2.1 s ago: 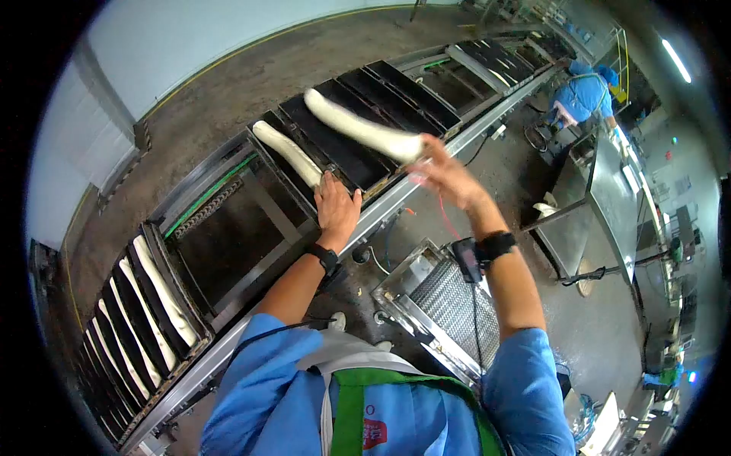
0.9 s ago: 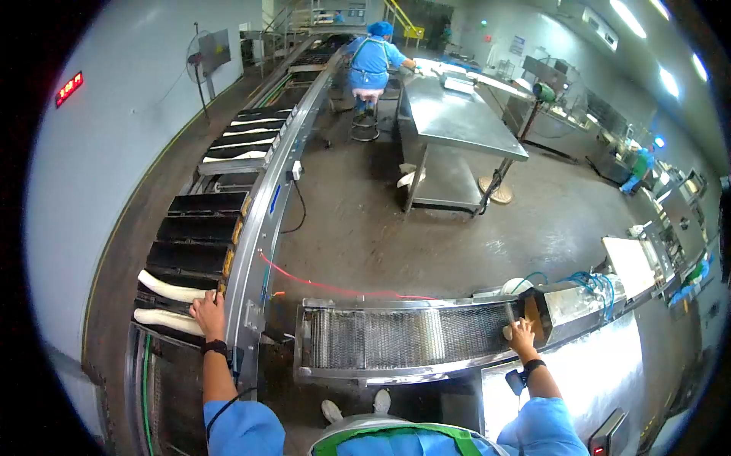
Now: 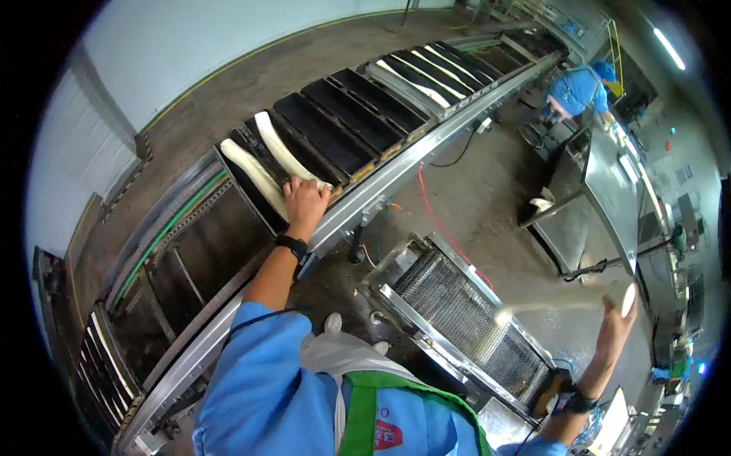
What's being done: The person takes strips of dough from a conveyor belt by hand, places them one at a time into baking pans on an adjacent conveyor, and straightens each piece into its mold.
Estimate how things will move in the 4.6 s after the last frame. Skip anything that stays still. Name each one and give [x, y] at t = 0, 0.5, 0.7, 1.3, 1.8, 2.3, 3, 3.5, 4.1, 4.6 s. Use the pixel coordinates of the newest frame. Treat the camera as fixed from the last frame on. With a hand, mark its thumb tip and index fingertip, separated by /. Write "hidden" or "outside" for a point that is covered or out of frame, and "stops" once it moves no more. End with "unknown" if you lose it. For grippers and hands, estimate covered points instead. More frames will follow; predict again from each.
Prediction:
white dough strip: [283, 155] [274, 151] [271, 155] [283, 159] [288, 169] [286, 159] [276, 155] [285, 158] [259, 160] [256, 171]
white dough strip: [565, 302] [317, 141] stops
white dough strip: hidden hidden hidden [541, 389] [536, 395] [576, 304] [341, 123] stops
white dough strip: hidden hidden hidden hidden hidden hidden hidden hidden [542, 389] [591, 347]
black five-mold baking pan: [323, 139] [312, 134] [304, 141] [323, 143] [329, 153] [324, 145] [312, 138] [324, 141] [303, 147] [304, 155]
left hand: [326, 186]/[314, 186] [328, 193]/[317, 183] [331, 192]/[326, 187] [339, 192]/[332, 188] [346, 199]/[337, 192] [347, 188]/[339, 170] [336, 189]/[328, 170] [337, 191]/[331, 175] [307, 191]/[301, 182] [317, 184]/[313, 172]
right hand: [608, 299]/[622, 280] [371, 165]/[384, 142] [420, 217]/[424, 197] [525, 383]/[535, 368] [526, 388]/[530, 381] [628, 304]/[634, 293] [435, 221]/[436, 207] [507, 373]/[516, 362] [534, 387]/[539, 383] [610, 344]/[614, 338]

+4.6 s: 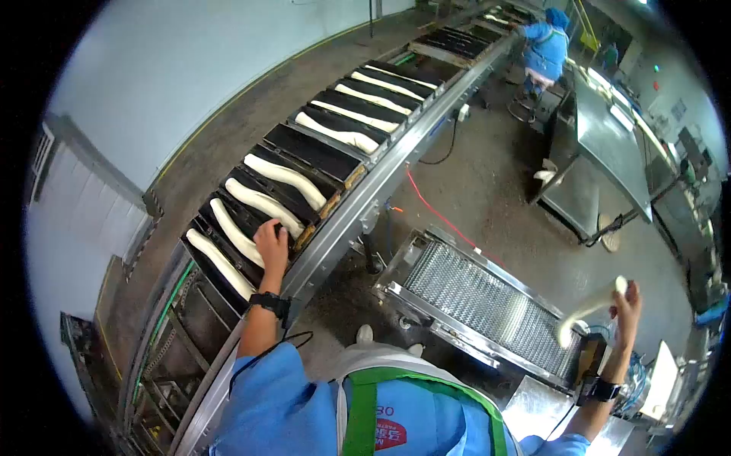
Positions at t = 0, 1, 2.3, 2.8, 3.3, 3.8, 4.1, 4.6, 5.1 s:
white dough strip: [588, 306] [310, 125] [310, 125] [310, 125] hidden hidden hidden hidden hidden
white dough strip: hidden hidden [642, 233] [642, 233] [623, 218] [602, 213] [584, 209] [512, 96] [400, 68]
left hand: [283, 229]/[277, 221] [311, 163]/[310, 154] [415, 130]/[401, 113] [397, 144]/[385, 120] [375, 148]/[362, 131] [368, 135]/[356, 122] [399, 101]/[393, 88] [407, 101]/[402, 96] [396, 91]/[389, 87]
right hand: [615, 294]/[620, 286] [497, 210]/[495, 209] [588, 293]/[598, 288] [595, 281]/[600, 279] [613, 242]/[620, 233] [601, 232]/[603, 226] [587, 226]/[591, 215] [514, 92]/[514, 95] [426, 57]/[431, 54]

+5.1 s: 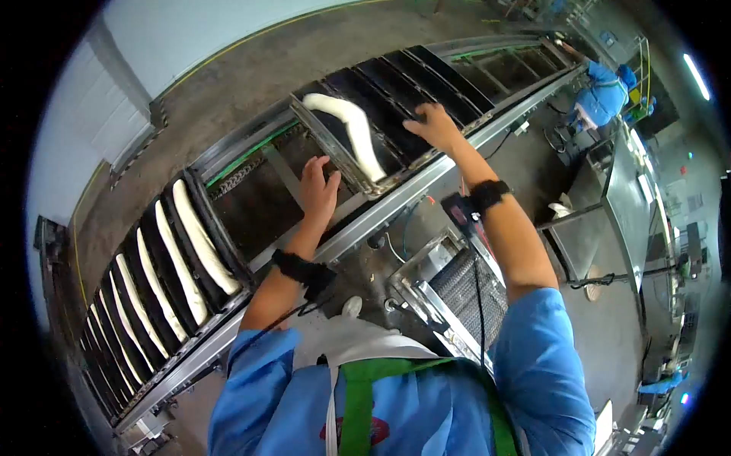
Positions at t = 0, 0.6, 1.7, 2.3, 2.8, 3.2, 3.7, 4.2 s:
white dough strip: [356, 128] [342, 134] [341, 134] [378, 118] [392, 108] [386, 108] [381, 104] [387, 105]
white dough strip: hidden [535, 359] [405, 108] stops
white dough strip: hidden hidden hidden [534, 355] [534, 348] [592, 266] [441, 96] [441, 96]
black five-mold baking pan: [394, 112] [403, 113] [394, 113] [434, 105] [448, 98] [439, 96] [435, 93] [453, 100]
left hand: [336, 175]/[327, 160] [360, 155]/[354, 145] [354, 143]/[352, 136] [407, 148]/[405, 143] [422, 135]/[415, 132] [420, 135]/[413, 130] stops
right hand: [406, 125]/[419, 112] [511, 354]/[522, 340] [428, 159]/[434, 139] [514, 337]/[525, 326] [518, 339]/[522, 331] [626, 268]/[632, 262] [517, 124]/[518, 117] [520, 310]/[530, 301]

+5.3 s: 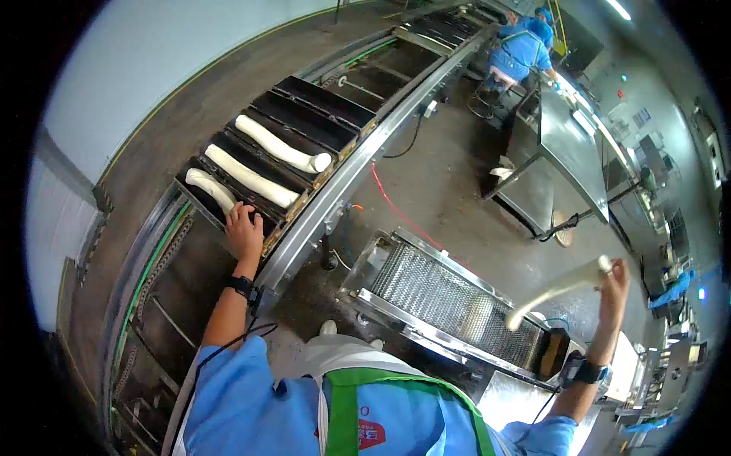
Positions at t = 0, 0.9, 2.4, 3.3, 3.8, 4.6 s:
white dough strip: [217, 193] [157, 325] [157, 325] [157, 325] [157, 325] hidden
white dough strip: [281, 148] [240, 186] [187, 259] [179, 254] stops
white dough strip: [557, 286] [268, 158] [206, 226] [201, 227] [178, 273] [178, 273]
white dough strip: hidden hidden [533, 294] [209, 220] stops
black five-mold baking pan: [280, 154] [245, 187] [195, 256] stops
left hand: [256, 214]/[250, 211] [257, 206]/[264, 194] [236, 250]/[225, 236] [248, 261]/[224, 243] [271, 229]/[254, 205] [318, 264]/[300, 230]
right hand: [602, 272]/[606, 261] [447, 259]/[446, 248] [591, 274]/[601, 251] [425, 262]/[425, 249] [486, 338]/[497, 325] [522, 336]/[533, 316]

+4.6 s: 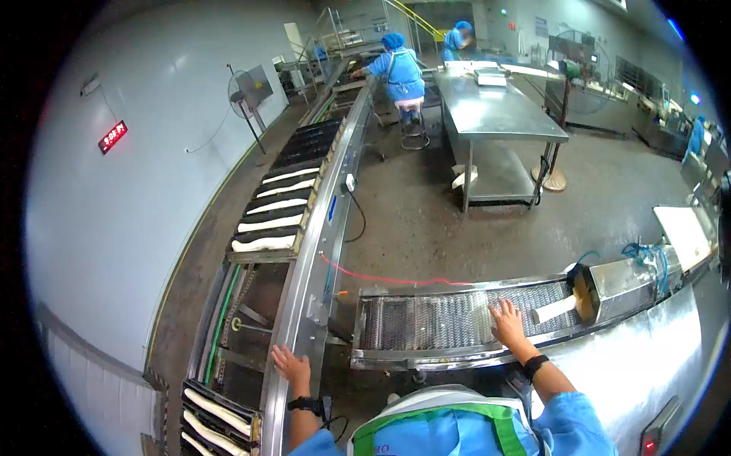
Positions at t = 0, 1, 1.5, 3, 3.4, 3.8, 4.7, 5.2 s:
white dough strip: [555, 309] [555, 274] [532, 252] [296, 153] [296, 153] [296, 153] [292, 150] [300, 141]
white dough strip: hidden hidden hidden hidden [508, 184] [489, 160] [328, 120] [316, 146]
black five-mold baking pan: [306, 146] [306, 146] [306, 146] [306, 146] [306, 146] [314, 142] [311, 141] [320, 131]
left hand: [304, 359]/[283, 345] [299, 325]/[275, 307] [298, 282]/[278, 265] [301, 199]/[290, 192] [327, 164]/[319, 157] [323, 156]/[314, 157] [324, 153]/[315, 149] [330, 145]/[321, 142]
right hand: [495, 328]/[492, 307] [505, 302]/[501, 283] [493, 269]/[488, 250] [376, 146]/[369, 140] [502, 190]/[502, 183] [471, 177]/[460, 167] [341, 101]/[341, 100] [451, 150]/[450, 142]

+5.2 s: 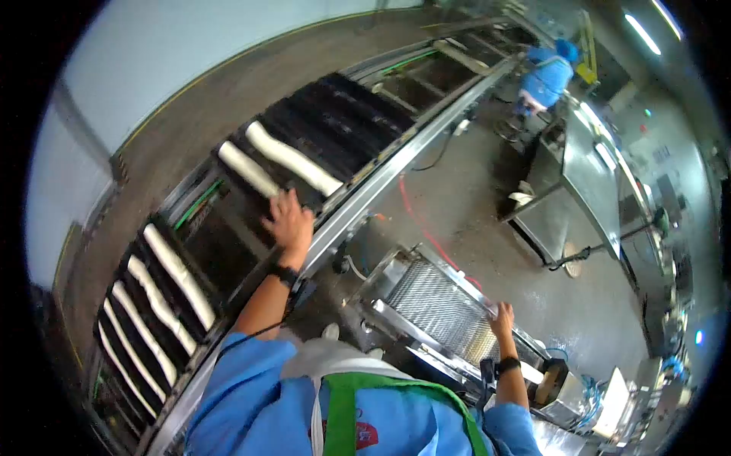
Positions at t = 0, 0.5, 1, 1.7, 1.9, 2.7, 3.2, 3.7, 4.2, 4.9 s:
white dough strip: [250, 171] [264, 173] [257, 175] [264, 172] [267, 175] [259, 184] [248, 188] [243, 188] [248, 195] [235, 205]
white dough strip: [294, 160] [294, 160] [294, 160] [294, 160] [294, 160] [294, 160] [294, 160] [294, 160] [294, 160] [266, 174]
white dough strip: hidden [527, 371] [472, 198] [322, 150] stops
white dough strip: hidden hidden hidden [531, 384] [526, 381] [529, 355] [459, 164] [333, 134] stops
white dough strip: hidden hidden hidden hidden hidden hidden hidden hidden [532, 383] [576, 303]
black five-mold baking pan: [316, 139] [330, 143] [318, 147] [328, 141] [330, 143] [325, 152] [306, 157] [305, 155] [313, 157] [304, 161]
left hand: [302, 210]/[290, 191] [311, 208]/[302, 191] [308, 210]/[300, 194] [311, 207]/[303, 192] [312, 207]/[306, 193] [304, 216]/[297, 201] [296, 221]/[287, 207] [290, 225]/[283, 210] [287, 230]/[282, 215] [310, 210]/[305, 192]
right hand: [485, 318]/[496, 303] [500, 354]/[508, 345] [560, 189]/[562, 176] [490, 327]/[501, 315] [496, 372]/[508, 364] [520, 346]/[530, 337] [558, 162]/[557, 155] [441, 235]/[446, 221] [513, 380]/[522, 370] [610, 289]/[613, 279]

